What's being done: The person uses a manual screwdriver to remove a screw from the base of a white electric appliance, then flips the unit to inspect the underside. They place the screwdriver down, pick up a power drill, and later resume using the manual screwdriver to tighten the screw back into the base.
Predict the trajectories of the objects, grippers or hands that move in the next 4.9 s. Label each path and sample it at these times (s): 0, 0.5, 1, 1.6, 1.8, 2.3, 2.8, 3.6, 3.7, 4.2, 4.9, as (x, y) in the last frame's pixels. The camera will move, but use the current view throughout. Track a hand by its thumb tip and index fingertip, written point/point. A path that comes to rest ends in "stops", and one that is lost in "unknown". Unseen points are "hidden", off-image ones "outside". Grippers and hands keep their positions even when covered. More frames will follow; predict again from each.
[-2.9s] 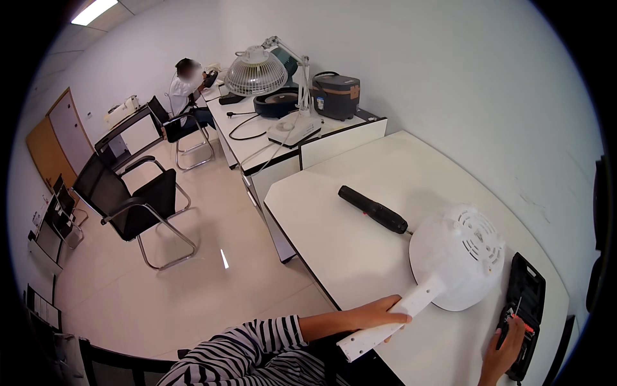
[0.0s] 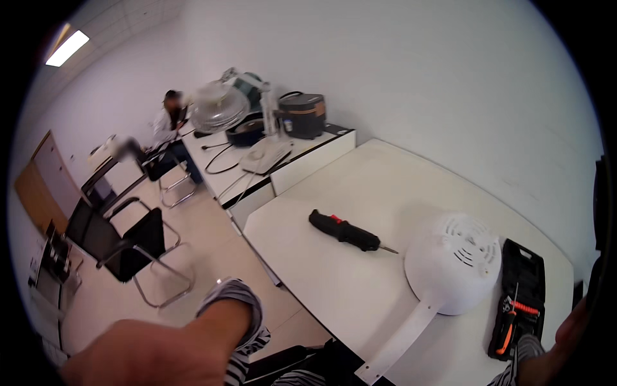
black cordless power screwdriver with red trigger: (345, 232) (345, 232) (345, 232) (345, 232) (345, 232) (345, 232) (347, 232) (323, 245) (323, 244) (294, 228) (362, 226)
left hand: (168, 382)/(164, 372) (438, 287)/(452, 273) (375, 215)/(400, 202) (425, 260)/(431, 243) (426, 262)/(430, 243) (426, 263)/(430, 245) (328, 249)/(344, 224) (317, 241)/(311, 230) (322, 249)/(314, 236) (304, 247)/(302, 242) (376, 243)/(372, 244)

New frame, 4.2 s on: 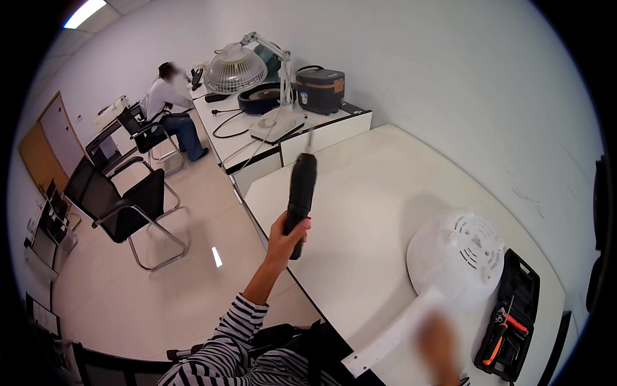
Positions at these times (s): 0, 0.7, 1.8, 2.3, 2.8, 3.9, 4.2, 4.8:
black cordless power screwdriver with red trigger: (300, 200) (372, 208) (372, 224) (373, 230) stops
left hand: (307, 221)/(305, 216) (382, 227)/(377, 228) (370, 239)/(357, 224) (375, 260)/(370, 223) (342, 317)/(355, 310) (323, 322)/(335, 307) (297, 326)/(299, 311) (297, 336)/(304, 321)
right hand: (426, 335)/(432, 313) (426, 333)/(431, 319) (427, 332)/(433, 316) (426, 333)/(432, 314) (423, 335)/(431, 314) outside/(418, 362) outside outside

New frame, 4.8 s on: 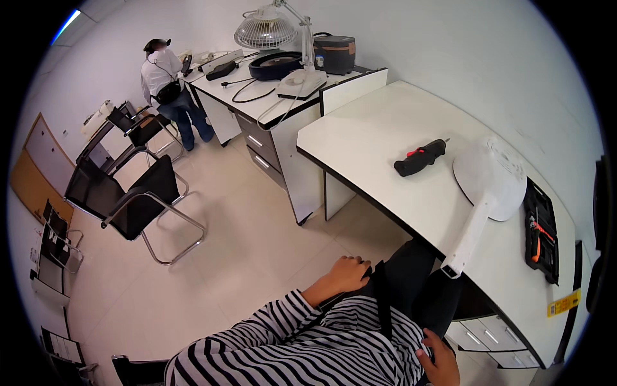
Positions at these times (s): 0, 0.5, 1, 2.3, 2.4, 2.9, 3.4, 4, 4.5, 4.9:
left hand: (365, 280)/(367, 263) (384, 281)/(380, 269) (419, 355)/(419, 347) (424, 351)/(427, 346) (425, 352)/(428, 346) (426, 352)/(428, 346) (424, 352)/(424, 345) (425, 351)/(426, 344) (423, 352)/(425, 345) (447, 355)/(452, 351)
right hand: (422, 353)/(428, 334) (386, 346)/(397, 327) (359, 307)/(359, 298) (367, 306)/(363, 299) (368, 307)/(364, 299) (370, 307)/(366, 298) (368, 305)/(365, 298) (370, 306)/(365, 298) (367, 306)/(364, 298) (376, 316)/(372, 306)

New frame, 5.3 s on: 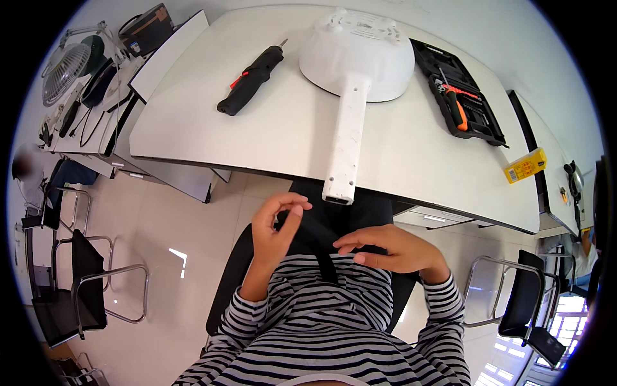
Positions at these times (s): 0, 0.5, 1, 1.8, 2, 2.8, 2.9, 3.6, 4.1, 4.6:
left hand: (303, 207)/(309, 194) (329, 215)/(325, 181) (354, 220)/(336, 183) (324, 157)/(313, 136) (327, 160)/(320, 140) (328, 157)/(322, 143) (328, 157)/(323, 144) (308, 106)/(314, 102) (297, 49)/(290, 31) (323, 63)/(311, 43)
right hand: (353, 259)/(339, 246) (352, 224)/(346, 219) (461, 131)/(466, 112) (456, 119)/(460, 103) (458, 124)/(460, 111) (469, 118)/(466, 109) (469, 118)/(466, 109) (456, 112)/(452, 101) (454, 116)/(448, 90) (451, 119)/(451, 98)

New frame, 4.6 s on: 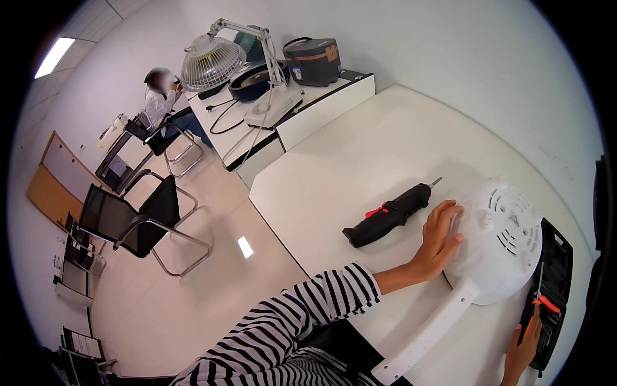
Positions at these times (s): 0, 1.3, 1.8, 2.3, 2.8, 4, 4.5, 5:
left hand: (458, 237)/(460, 206) (455, 234)/(460, 208) (456, 234)/(460, 207) (456, 234)/(460, 208) (456, 232)/(457, 207) (448, 229)/(450, 204) stops

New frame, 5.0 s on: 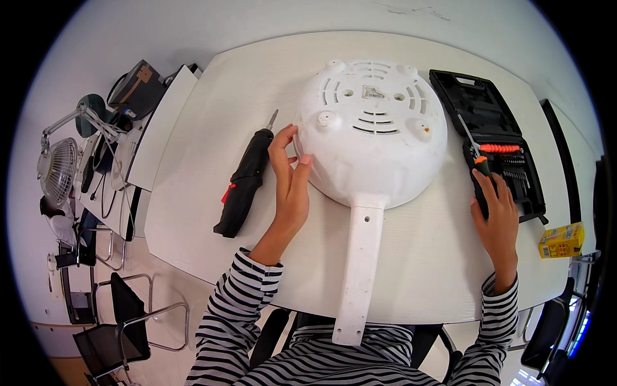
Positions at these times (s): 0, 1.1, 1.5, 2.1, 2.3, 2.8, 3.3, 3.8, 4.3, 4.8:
black cordless power screwdriver with red trigger: (245, 181) (248, 178) (246, 178) (244, 172) (244, 171) (225, 147) (226, 158) (230, 149) stops
left hand: (306, 157)/(293, 129) (267, 187)/(233, 162) (252, 202)/(230, 188) (252, 192)/(229, 167) (251, 192)/(229, 167) (239, 165)/(229, 156) (249, 168)/(255, 148) (256, 163)/(249, 155) (254, 164)/(224, 163) (254, 164)/(226, 161)

